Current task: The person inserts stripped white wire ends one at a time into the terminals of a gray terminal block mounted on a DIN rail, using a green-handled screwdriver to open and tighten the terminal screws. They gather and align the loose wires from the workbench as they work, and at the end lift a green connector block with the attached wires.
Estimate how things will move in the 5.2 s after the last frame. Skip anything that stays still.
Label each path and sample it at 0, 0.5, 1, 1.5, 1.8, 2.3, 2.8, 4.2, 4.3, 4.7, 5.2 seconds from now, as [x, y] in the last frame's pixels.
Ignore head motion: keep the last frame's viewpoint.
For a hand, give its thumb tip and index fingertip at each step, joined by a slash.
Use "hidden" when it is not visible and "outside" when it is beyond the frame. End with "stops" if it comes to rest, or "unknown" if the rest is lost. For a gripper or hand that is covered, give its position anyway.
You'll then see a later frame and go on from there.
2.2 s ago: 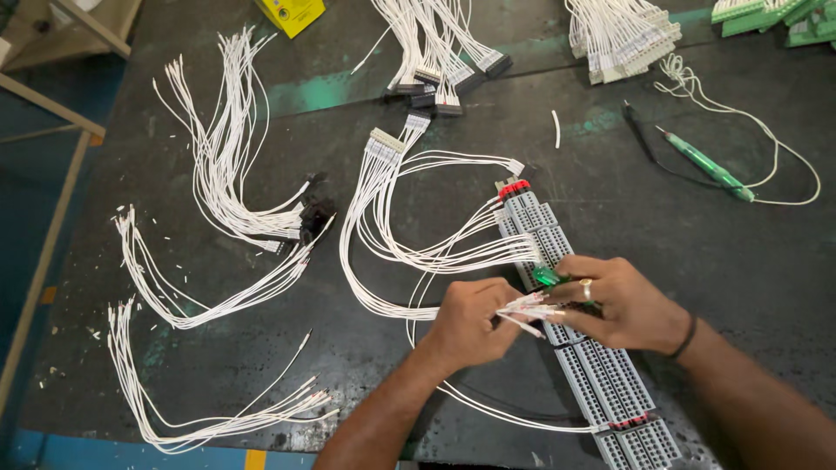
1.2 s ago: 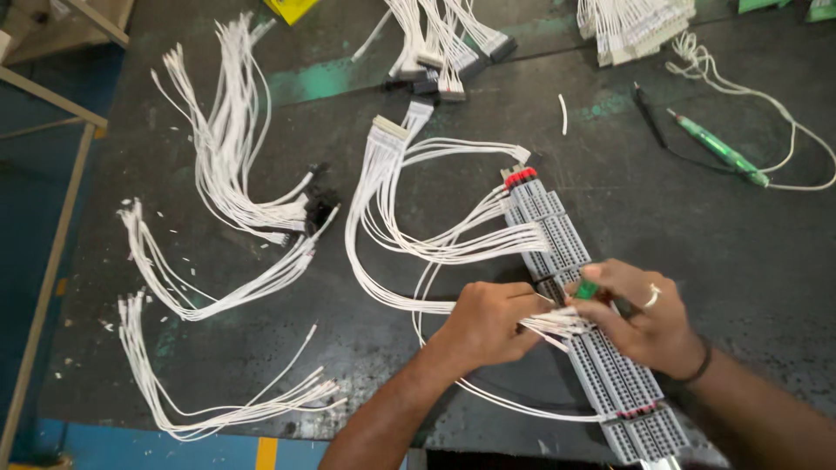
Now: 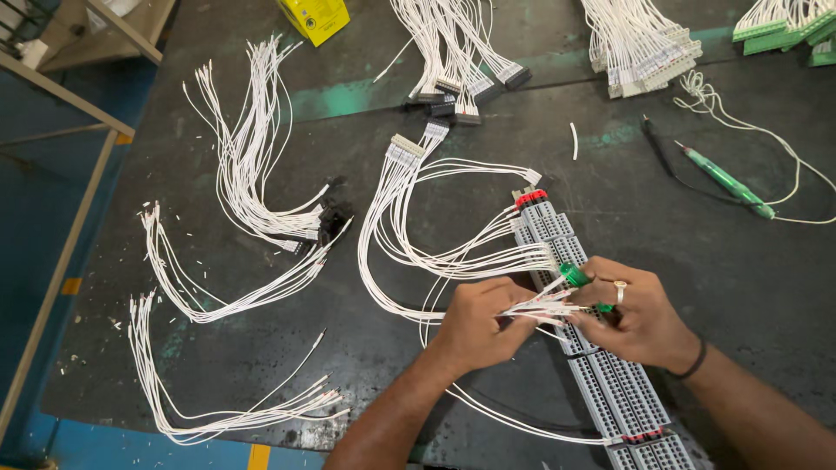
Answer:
green-handled screwdriver: [576, 277] [589, 262] [567, 254] [550, 262] [544, 274] [577, 242] [561, 266] [539, 275] [537, 276] [586, 218] [541, 251]
white wire bundle with beige connector: [380, 298] [378, 292] [369, 292] [367, 287] [364, 281] [352, 281] [355, 277] [351, 268] [351, 271] [344, 266] [339, 267]
left hand: [536, 317]/[536, 299] [530, 318]/[532, 297] [529, 309]/[525, 295] [532, 306]/[528, 290] [528, 305]/[531, 283] [514, 299]/[524, 287] [519, 297]/[527, 285] [521, 303]/[521, 287] [520, 307]/[522, 289] [496, 281]/[505, 262] [507, 295]/[505, 277]
right hand: [572, 317]/[572, 303] [581, 310]/[570, 283] [564, 271]/[569, 219] [547, 283]/[538, 242] [545, 281]/[535, 251] [574, 280]/[560, 275] [560, 304]/[558, 294] [537, 285]/[531, 252] [538, 289]/[527, 255] [584, 239]/[572, 229] [543, 292]/[539, 281]

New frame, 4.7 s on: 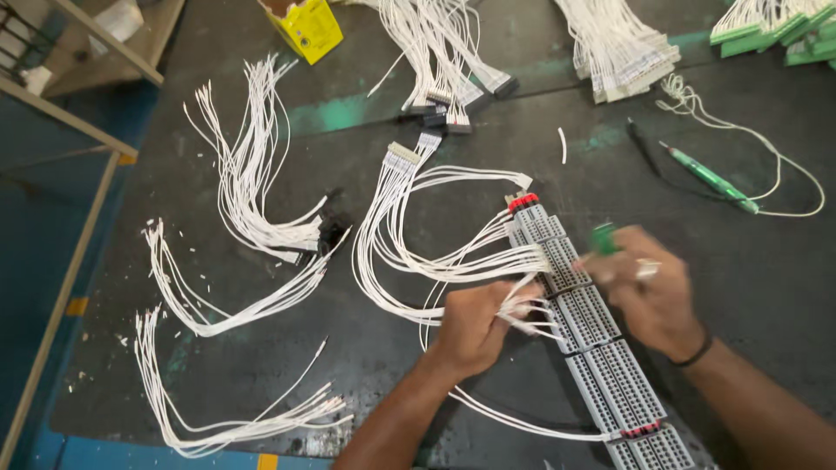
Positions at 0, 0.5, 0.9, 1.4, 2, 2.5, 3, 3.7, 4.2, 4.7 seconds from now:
green-handled screwdriver: [604, 242] [560, 273] [553, 278] [572, 269] [558, 299] [678, 233] [573, 272] [560, 280] [578, 282] [575, 282]
left hand: [520, 304]/[528, 286] [531, 318]/[528, 300] [528, 320]/[530, 303] [539, 330]/[539, 313] [539, 329]/[541, 308] [526, 319]/[539, 308] [527, 323]/[525, 311] [537, 323]/[533, 306] [550, 351]/[549, 329] [544, 344]/[542, 328]
right hand: [602, 262]/[591, 252] [564, 312]/[560, 302] [569, 305]/[557, 300] [573, 288]/[570, 232] [557, 322]/[548, 309] [658, 259]/[673, 233] [571, 324]/[566, 299] [563, 323]/[559, 305] [577, 305]/[574, 252] [568, 344]/[537, 322]

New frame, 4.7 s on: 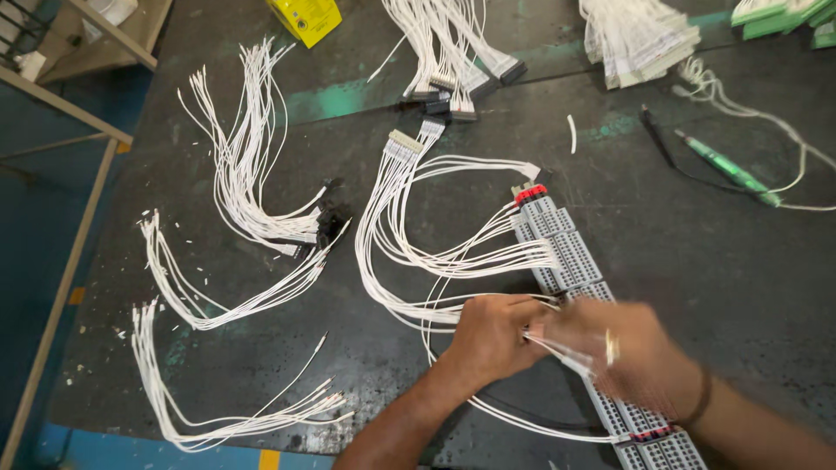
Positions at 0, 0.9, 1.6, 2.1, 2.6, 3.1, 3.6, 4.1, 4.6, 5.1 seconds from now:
green-handled screwdriver: [584, 277] [579, 276] [570, 272] [609, 244] [572, 275] [676, 213] [587, 275] [569, 280] [582, 292] [580, 318]
left hand: [551, 339]/[549, 322] [536, 321]/[546, 310] [536, 321]/[545, 301] [538, 316]/[534, 309] [547, 310]/[538, 297] [538, 323]/[541, 310] [542, 321]/[543, 304] [540, 322]/[541, 307] [550, 352]/[554, 336] [551, 359]/[549, 340]
right hand: [575, 339]/[545, 317] [599, 331]/[590, 313] [573, 315]/[564, 302] [607, 265]/[622, 207] [553, 300]/[549, 277] [664, 248]/[656, 241] [581, 316]/[581, 303] [568, 323]/[567, 307] [575, 318]/[574, 257] [570, 329]/[576, 318]

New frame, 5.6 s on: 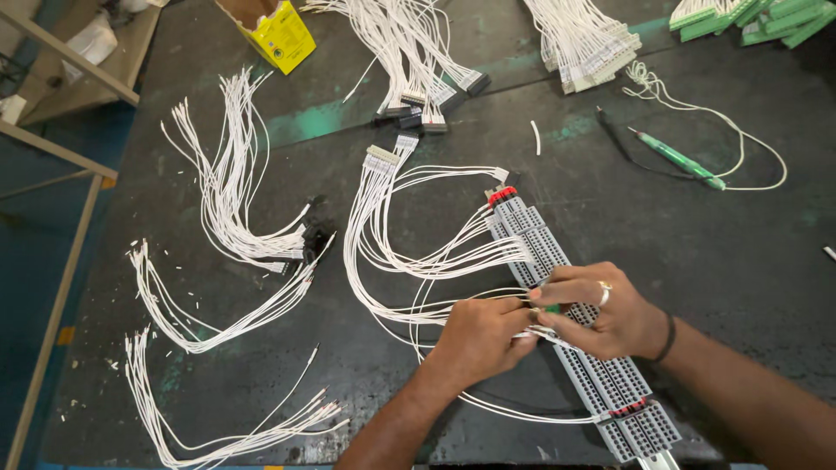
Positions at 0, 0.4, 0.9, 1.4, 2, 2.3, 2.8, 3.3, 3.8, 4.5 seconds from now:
green-handled screwdriver: [550, 308] [548, 307] [550, 258] [538, 286] [548, 249] [547, 246] [536, 260] [538, 270] [555, 241] hidden
white wire bundle with beige connector: [367, 299] [368, 294] [367, 289] [365, 293] [365, 293] [362, 291] [363, 287] [363, 286] [360, 281] [356, 277]
left hand: [534, 340]/[534, 322] [528, 345]/[530, 321] [516, 300]/[516, 291] [509, 297]/[502, 297] [498, 408]/[519, 353] [508, 321]/[506, 310] [517, 300]/[515, 291] [515, 304]/[513, 293] [506, 306]/[501, 297] [506, 299]/[492, 288]
right hand: [543, 319]/[536, 296] [542, 323]/[533, 295] [559, 284]/[546, 280] [558, 325]/[550, 310] [546, 283]/[545, 274] [546, 282]/[543, 276] [541, 295]/[536, 289] [542, 320]/[536, 293] [551, 262]/[558, 207] [511, 287]/[490, 269]

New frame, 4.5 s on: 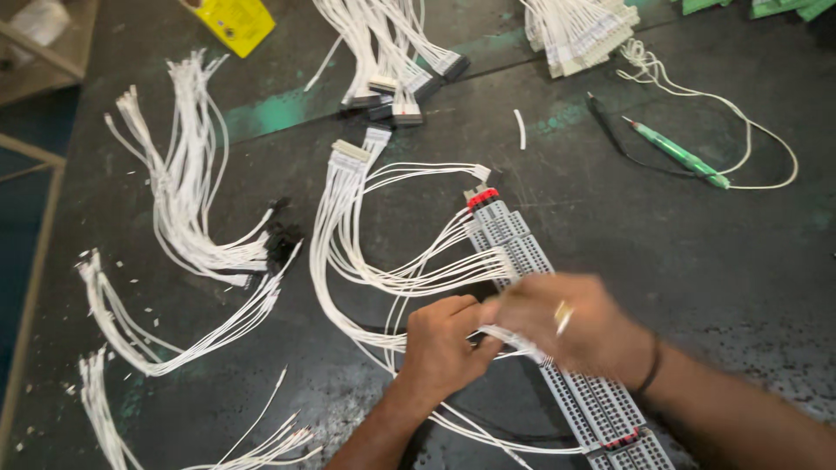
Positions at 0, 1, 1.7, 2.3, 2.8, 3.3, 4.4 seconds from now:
green-handled screwdriver: hidden [601, 247] [533, 285] [526, 275] [552, 272] [523, 311] [530, 347]
white wire bundle with beige connector: [338, 317] [332, 320] [335, 318] [331, 314] [333, 308] [332, 306] [328, 301]
left hand: [509, 336]/[492, 323] [496, 330]/[500, 319] [487, 326]/[497, 305] [490, 321]/[492, 312] [510, 371]/[499, 367] [510, 362]/[500, 355] [506, 357]/[496, 348]
right hand: [514, 328]/[490, 312] [577, 269]/[596, 232] [540, 330]/[538, 312] [528, 318]/[522, 302] [555, 293]/[546, 238] [523, 333]/[506, 288] [521, 341]/[514, 330]

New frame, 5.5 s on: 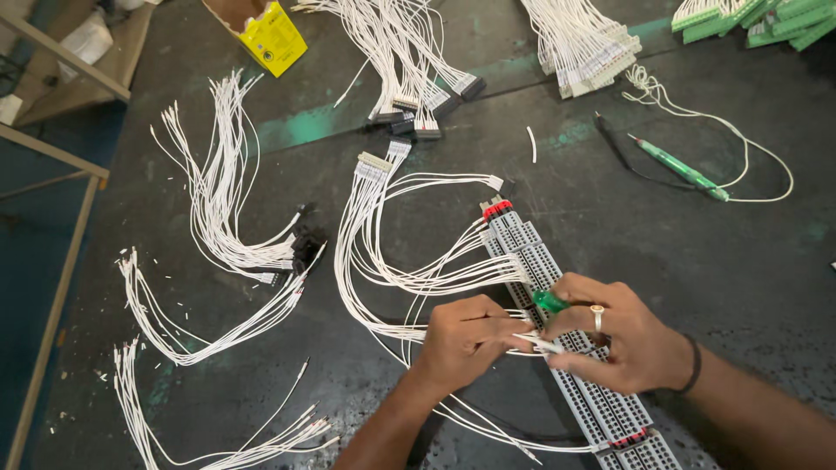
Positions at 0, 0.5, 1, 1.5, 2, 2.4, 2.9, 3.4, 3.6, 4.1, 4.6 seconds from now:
green-handled screwdriver: [551, 303] [538, 302] [565, 283] [559, 298] [560, 308] [639, 292] [560, 264] [549, 268] [537, 281] [528, 292] [550, 278]
left hand: [521, 339]/[527, 321] [522, 332]/[518, 326] [519, 343]/[514, 338] [527, 357]/[520, 350] [530, 350]/[522, 343] [528, 354]/[517, 348] [504, 450]/[508, 438] [521, 377]/[529, 374] [500, 320]/[504, 308] [515, 331]/[512, 325] [513, 333]/[510, 327]
right hand: [556, 364]/[552, 336] [546, 344]/[536, 329] [569, 303]/[570, 247] [554, 319]/[553, 267] [551, 325]/[555, 285] [611, 305]/[658, 263] [565, 292]/[544, 282] [559, 295]/[537, 284] [555, 321]/[537, 306] [539, 330]/[533, 316] [551, 298]/[553, 243]

